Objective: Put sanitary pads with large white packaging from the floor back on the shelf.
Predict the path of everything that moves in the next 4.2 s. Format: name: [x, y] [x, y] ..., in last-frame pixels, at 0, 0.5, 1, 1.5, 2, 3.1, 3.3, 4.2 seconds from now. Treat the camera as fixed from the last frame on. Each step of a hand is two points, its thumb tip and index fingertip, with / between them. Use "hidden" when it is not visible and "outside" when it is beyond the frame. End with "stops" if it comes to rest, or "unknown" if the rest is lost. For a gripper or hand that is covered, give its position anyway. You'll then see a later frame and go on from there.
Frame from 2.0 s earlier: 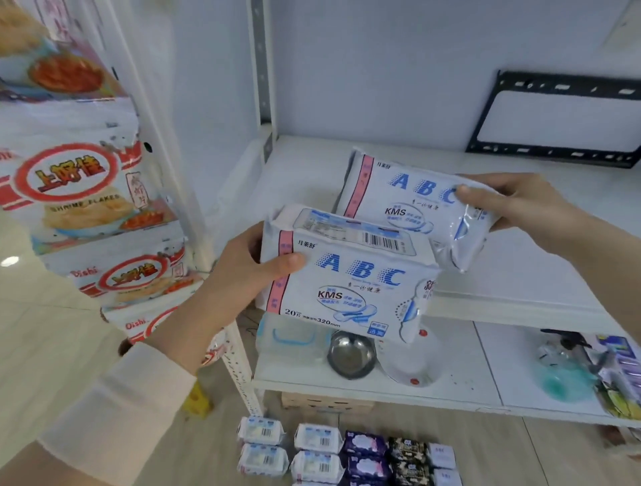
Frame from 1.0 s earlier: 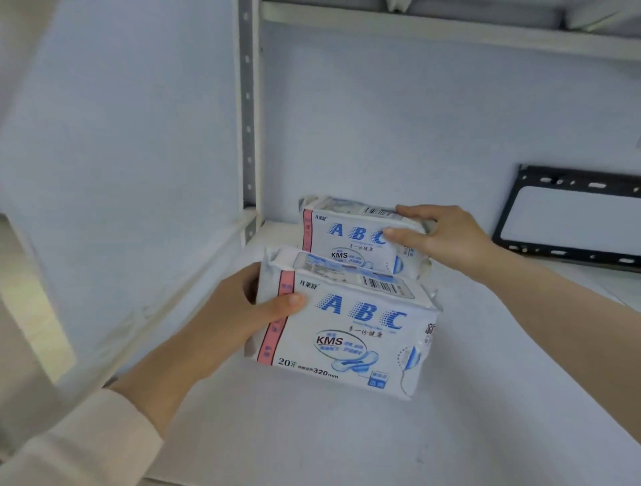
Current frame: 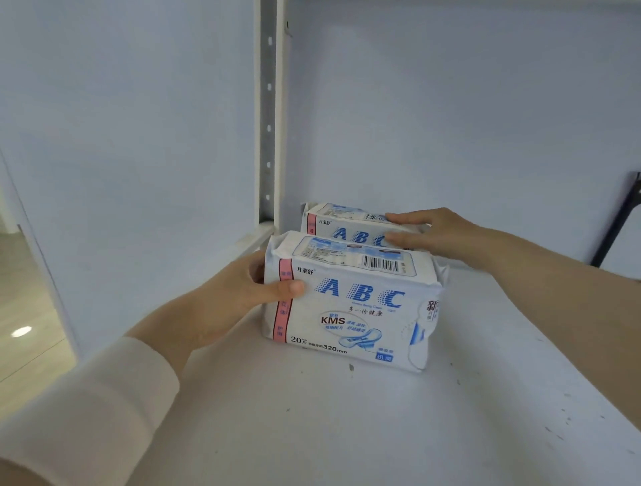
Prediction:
white ABC sanitary pad pack: [353, 303] [349, 279] [350, 277] [351, 278] stops
white ABC sanitary pad pack: [361, 224] [352, 215] [350, 213] [347, 214] [344, 221] stops
left hand: [310, 297]/[319, 255] [311, 272]/[313, 234] [313, 266]/[307, 233] [315, 270]/[304, 228] [268, 224]/[231, 204] unknown
right hand: [382, 236]/[382, 215] [393, 226]/[379, 214] [395, 224]/[374, 212] [390, 221]/[373, 209] [408, 199]/[406, 183] unknown

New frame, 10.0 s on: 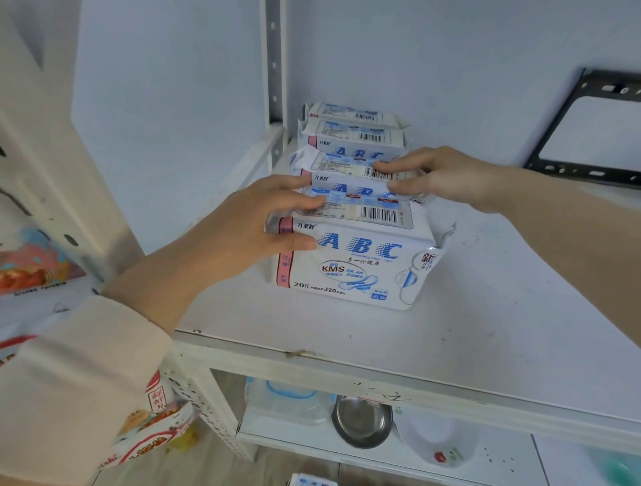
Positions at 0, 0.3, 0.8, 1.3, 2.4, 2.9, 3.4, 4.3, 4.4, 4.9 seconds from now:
left hand: [316, 239]/[331, 190] [316, 238]/[333, 189] [319, 242]/[334, 190] [325, 203]/[329, 159] outside outside outside outside outside outside
right hand: [383, 184]/[370, 162] [384, 180]/[372, 161] [385, 179]/[372, 160] [429, 160]/[427, 136] outside outside outside outside stops

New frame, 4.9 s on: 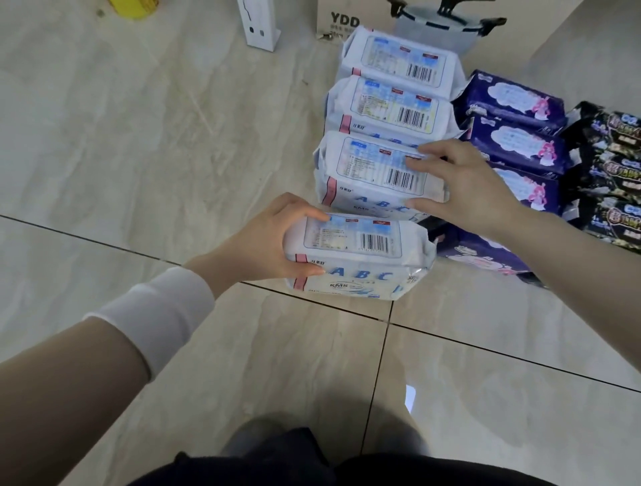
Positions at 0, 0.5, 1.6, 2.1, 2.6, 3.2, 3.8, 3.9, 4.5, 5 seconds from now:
white ABC sanitary pad pack: [359, 256] [346, 269] hidden hidden hidden hidden hidden hidden hidden hidden
right hand: [410, 205]/[409, 164] [400, 220]/[397, 165] unknown

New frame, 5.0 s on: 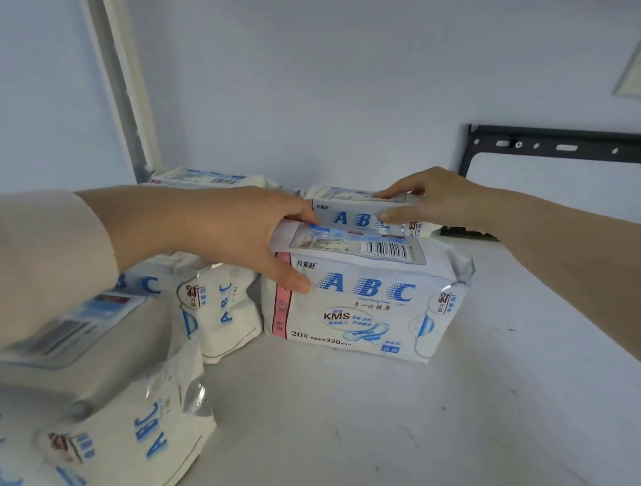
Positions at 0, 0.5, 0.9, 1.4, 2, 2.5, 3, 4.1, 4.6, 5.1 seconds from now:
white ABC sanitary pad pack: [366, 293] [352, 275] [349, 278] [342, 261] [331, 273] stops
white ABC sanitary pad pack: [366, 210] [345, 204] [358, 203] [358, 196] [346, 200] stops
left hand: [317, 291]/[331, 233] [304, 272]/[318, 216] [336, 265]/[360, 219] [331, 249]/[349, 214] [337, 212]/[326, 165] unknown
right hand: [376, 217]/[371, 197] [361, 213]/[353, 192] [378, 198]/[375, 194] [375, 184]/[374, 200] [408, 193]/[407, 173] unknown

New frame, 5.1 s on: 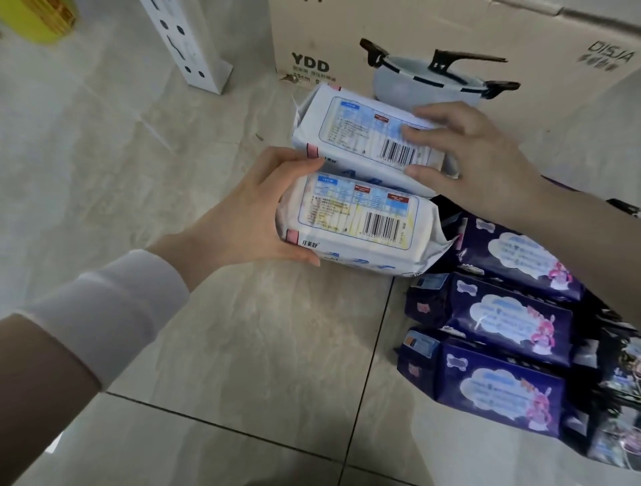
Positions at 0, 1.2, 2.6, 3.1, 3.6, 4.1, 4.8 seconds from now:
white ABC sanitary pad pack: [361, 222] [346, 270] hidden hidden hidden hidden hidden
white ABC sanitary pad pack: [371, 138] [418, 36] hidden hidden hidden hidden hidden
left hand: [323, 260]/[319, 162] [252, 271]/[268, 133] unknown
right hand: [406, 167]/[403, 136] [493, 8]/outside unknown

